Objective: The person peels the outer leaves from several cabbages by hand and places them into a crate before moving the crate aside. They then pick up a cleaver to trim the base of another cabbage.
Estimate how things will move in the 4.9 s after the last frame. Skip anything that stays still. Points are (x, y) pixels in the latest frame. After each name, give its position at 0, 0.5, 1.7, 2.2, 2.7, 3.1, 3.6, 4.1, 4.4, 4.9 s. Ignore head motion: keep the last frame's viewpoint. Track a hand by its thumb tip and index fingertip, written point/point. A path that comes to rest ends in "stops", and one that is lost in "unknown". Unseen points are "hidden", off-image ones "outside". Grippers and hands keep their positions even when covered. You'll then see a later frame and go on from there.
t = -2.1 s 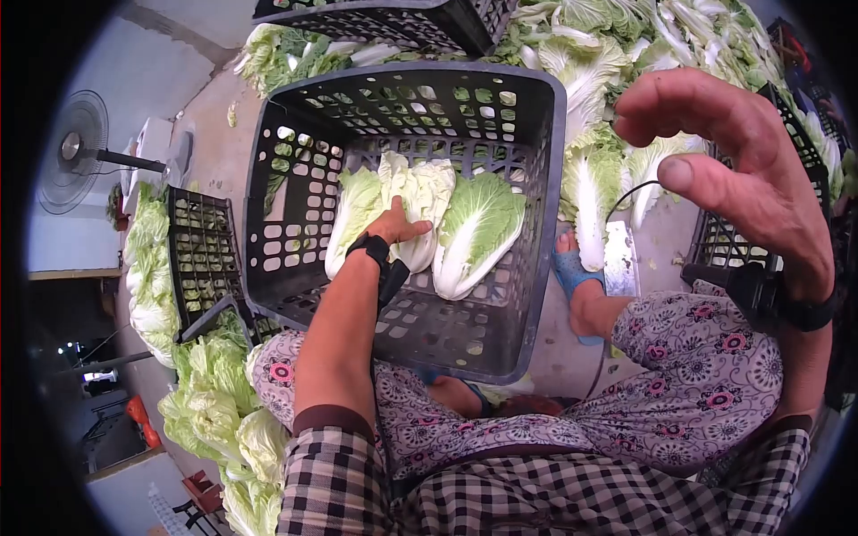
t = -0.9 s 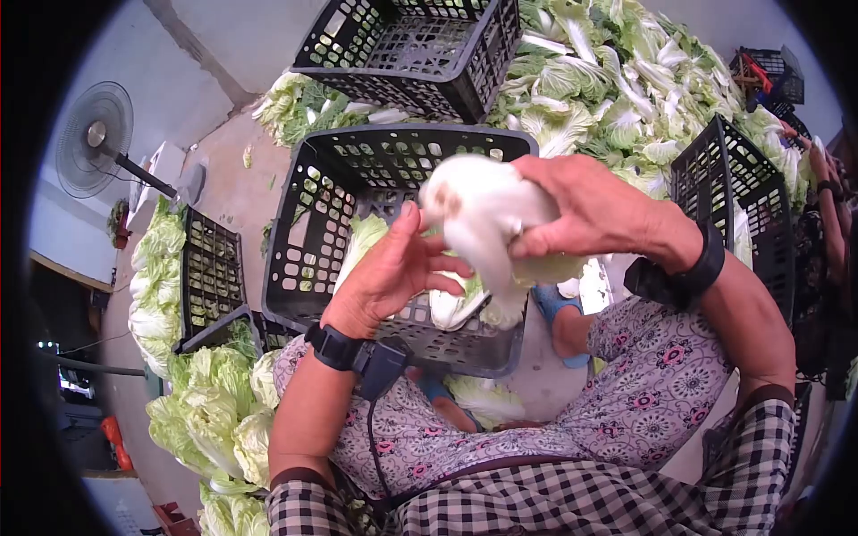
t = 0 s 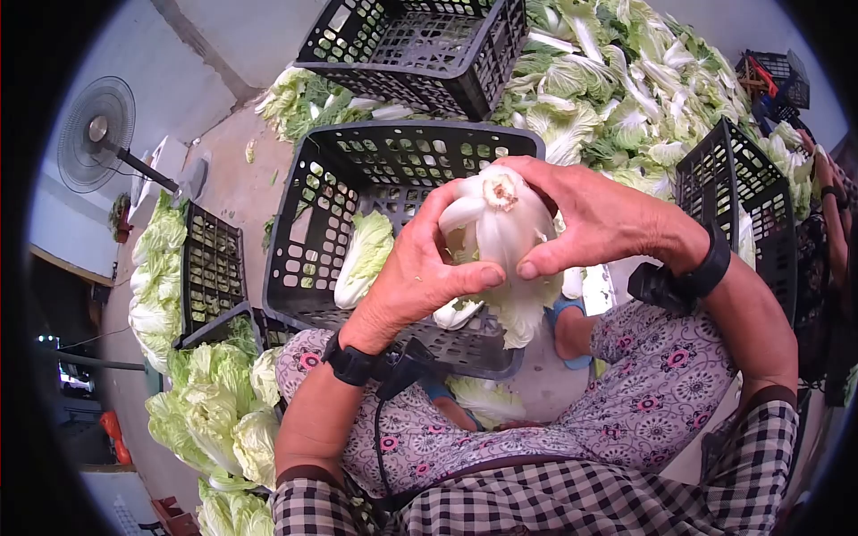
pale white napa cabbage: (501, 239) (502, 246) (499, 262) (491, 263) (498, 260) (498, 261) (498, 258) (498, 262) (500, 265) (494, 267)
left hand: (507, 278)/(481, 185) (468, 258)/(468, 204) (485, 270)/(487, 216) (479, 255)/(469, 202) (477, 259)/(471, 191) (480, 258)/(473, 197) (470, 256)/(472, 195) (476, 257)/(472, 198) (480, 258)/(478, 201) (474, 254)/(472, 202)
right hand: (532, 281)/(493, 178) (544, 255)/(492, 166) (546, 256)/(496, 189) (524, 253)/(501, 177) (532, 254)/(495, 170) (535, 260)/(495, 174) (534, 251)/(492, 176) (536, 262)/(490, 178) (539, 261)/(490, 180) (516, 281)/(496, 181)

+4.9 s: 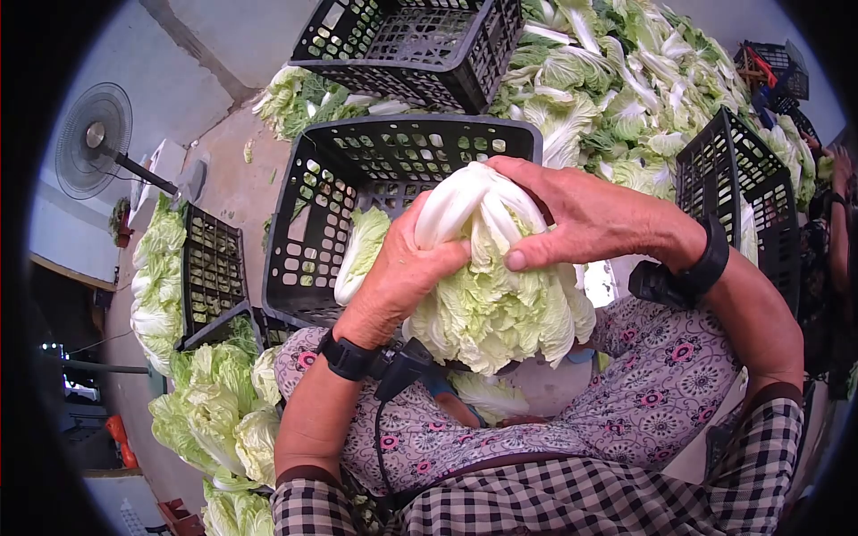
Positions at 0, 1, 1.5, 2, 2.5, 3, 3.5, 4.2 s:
pale white napa cabbage: (491, 260) (487, 253) (485, 234) (475, 211) (480, 204) (484, 198) (485, 217) (470, 204)
left hand: (470, 247)/(468, 194) (462, 246)/(461, 185) (470, 237)/(456, 176) (459, 228)/(476, 194) (482, 240)/(477, 204) (448, 212)/(468, 193) (503, 275)/(487, 204) (472, 203)/(464, 157)
right hand: (512, 273)/(491, 172) (518, 250)/(480, 158) (521, 248)/(501, 187) (516, 222)/(487, 153) (536, 187)/(516, 153) (534, 178)/(525, 148) (534, 216)/(508, 187) (511, 270)/(478, 134)

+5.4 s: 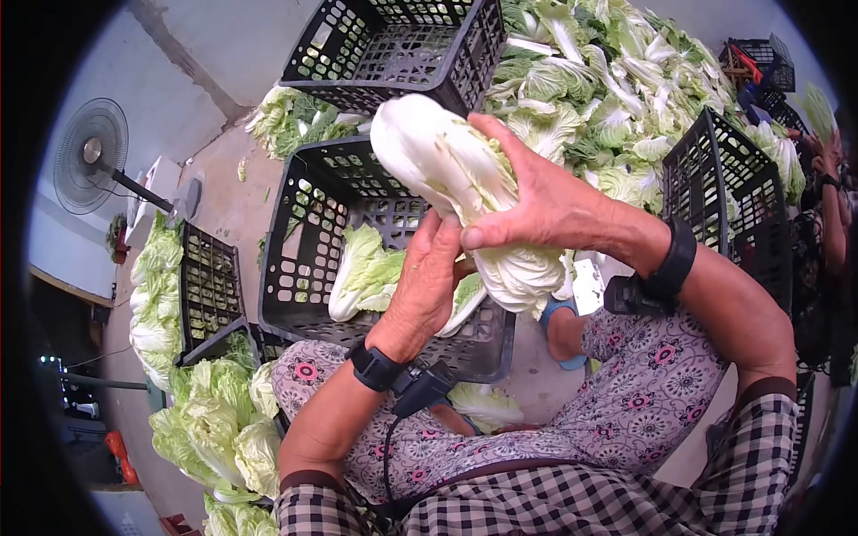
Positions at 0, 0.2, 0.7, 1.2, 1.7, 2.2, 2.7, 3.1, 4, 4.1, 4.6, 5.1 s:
pale white napa cabbage: (465, 194) (476, 186) (727, 99) (742, 228) hidden hidden hidden hidden hidden hidden hidden hidden
large green-leaved napa cabbage: (463, 303) (463, 303) (463, 303) (463, 303) (463, 303) (471, 225) (456, 182) (458, 215) (448, 233) (454, 219) (464, 220) (458, 244)
left hand: (457, 213)/(469, 193) (463, 223)/(469, 203) (434, 228)/(442, 222) (434, 222)/(438, 226) (439, 286)/(421, 289) (446, 302)/(426, 300) (429, 208)/(442, 215) (399, 182)/(445, 182) (424, 219)/(433, 188) (428, 220)/(440, 187) (432, 220)/(433, 184) (421, 216)/(431, 183)
right hand: (472, 242)/(474, 125) (491, 215)/(482, 115) (729, 95)/(739, 74) (754, 208)/(763, 202) (690, 173)/(687, 164) (655, 174)/(651, 169) (637, 156)/(626, 135) (507, 252)/(429, 164) (469, 167)/(470, 125) (481, 172)/(482, 124) (473, 193)/(462, 145) (495, 256)/(467, 213)

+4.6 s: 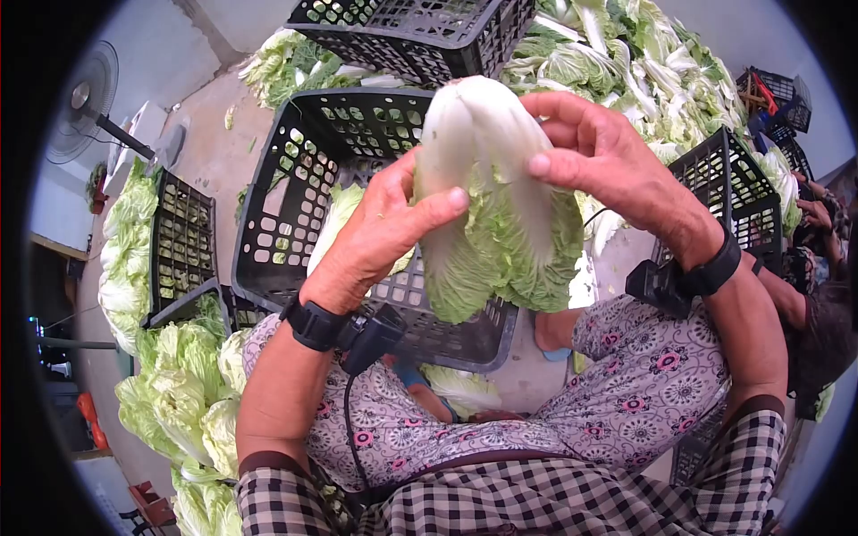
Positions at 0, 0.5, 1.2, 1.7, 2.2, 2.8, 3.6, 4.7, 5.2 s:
large green-leaved napa cabbage: (491, 196) (482, 222) (494, 206) (475, 191) (479, 191) (482, 164) (780, 158) hidden hidden
left hand: (472, 193)/(466, 150) (462, 186)/(465, 149) (498, 235)/(483, 157) (447, 165)/(459, 139) (452, 160)/(466, 137) (448, 167)/(466, 139) (439, 167)/(453, 165) (364, 171)/(368, 171) (339, 207)/(331, 208)
right hand: (532, 170)/(508, 113) (554, 249)/(504, 189) (528, 222)/(500, 176) (520, 242)/(485, 155) (515, 226)/(490, 163) (526, 192)/(502, 135) (788, 166)/(791, 157) (631, 129)/(616, 85) (602, 181)/(585, 136)

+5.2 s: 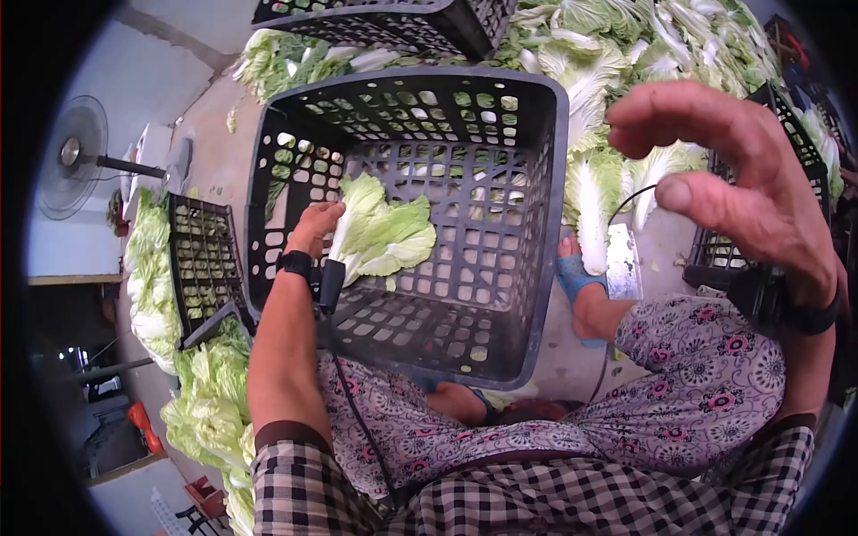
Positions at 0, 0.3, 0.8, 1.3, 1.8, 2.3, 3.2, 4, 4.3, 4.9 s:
light green napa cabbage: (357, 230) (362, 227) (369, 226) (412, 215) (535, 253) (501, 288) (488, 270) (493, 285) (493, 286) (480, 274)
left hand: (345, 205)/(340, 205) (355, 250)/(345, 244) (355, 245)/(334, 231) (349, 194)/(405, 185) (425, 319)/(409, 162) (505, 334)/(486, 180) (492, 310)/(452, 159) (474, 327)/(468, 177) (474, 326)/(467, 181) (464, 310)/(452, 170)
right hand: (660, 204)/(627, 114) (663, 181)/(623, 96) (617, 192)/(578, 114) (550, 305)/(423, 184) (556, 324)/(549, 145) (563, 308)/(510, 137) (537, 346)/(495, 154) (569, 288)/(524, 155) (574, 278)/(527, 161) (576, 232)/(531, 143)

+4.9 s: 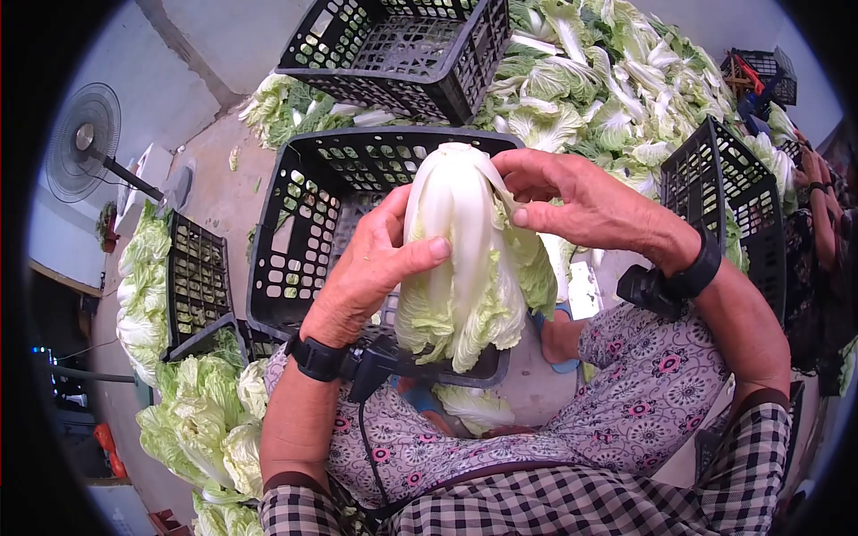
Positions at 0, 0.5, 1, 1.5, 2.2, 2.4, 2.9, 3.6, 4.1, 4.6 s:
light green napa cabbage: (463, 252) (481, 248) (477, 250) (483, 240) (459, 235) (465, 226) (457, 230) (462, 235) (485, 230) (448, 212)
left hand: (457, 245)/(446, 188) (481, 248)/(438, 182) (475, 251)/(441, 188) (481, 259)/(443, 171) (400, 211)/(407, 165) (385, 196)/(411, 169) (432, 219)/(420, 167) (423, 221)/(417, 170) (465, 256)/(437, 163) (369, 193)/(398, 161)
right hand: (520, 217)/(493, 172) (501, 239)/(496, 176) (520, 232)/(494, 190) (518, 258)/(488, 172) (515, 273)/(485, 201) (514, 229)/(489, 200) (524, 233)/(496, 181) (526, 258)/(488, 215) (523, 294)/(466, 210) (520, 290)/(465, 175)

